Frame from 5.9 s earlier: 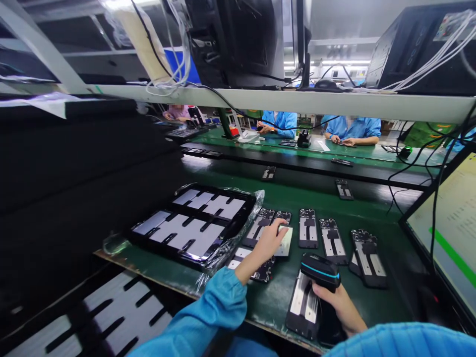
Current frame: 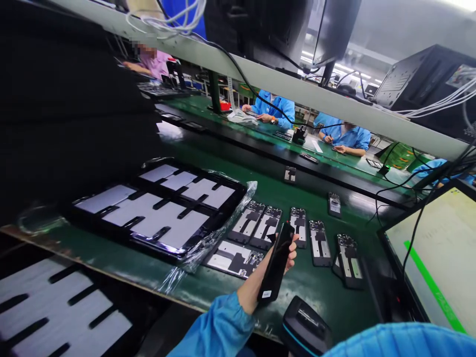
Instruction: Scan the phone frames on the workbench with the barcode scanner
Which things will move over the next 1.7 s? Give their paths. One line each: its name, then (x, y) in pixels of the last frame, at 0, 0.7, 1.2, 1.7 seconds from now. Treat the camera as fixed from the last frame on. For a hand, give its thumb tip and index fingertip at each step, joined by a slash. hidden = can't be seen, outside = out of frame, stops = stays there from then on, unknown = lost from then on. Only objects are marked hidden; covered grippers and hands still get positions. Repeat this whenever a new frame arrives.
black barcode scanner: hidden (305, 302) (291, 275) (295, 280)
black and silver phone frame: (276, 263) (285, 267) (287, 251) (285, 253)
left hand: (290, 239)/(295, 240) (294, 241)/(291, 239) (281, 234)/(282, 247) (282, 232)/(282, 244)

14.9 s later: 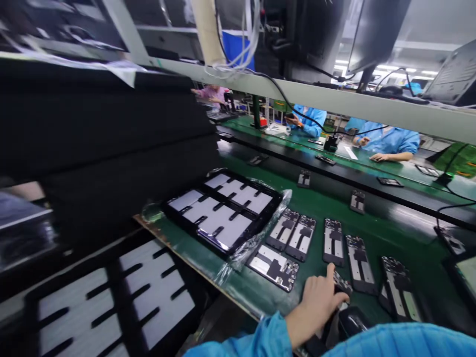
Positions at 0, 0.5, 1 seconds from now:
black and silver phone frame: (330, 307) (327, 321) (327, 321)
small glossy white card: (184, 200) (255, 221) (303, 236)

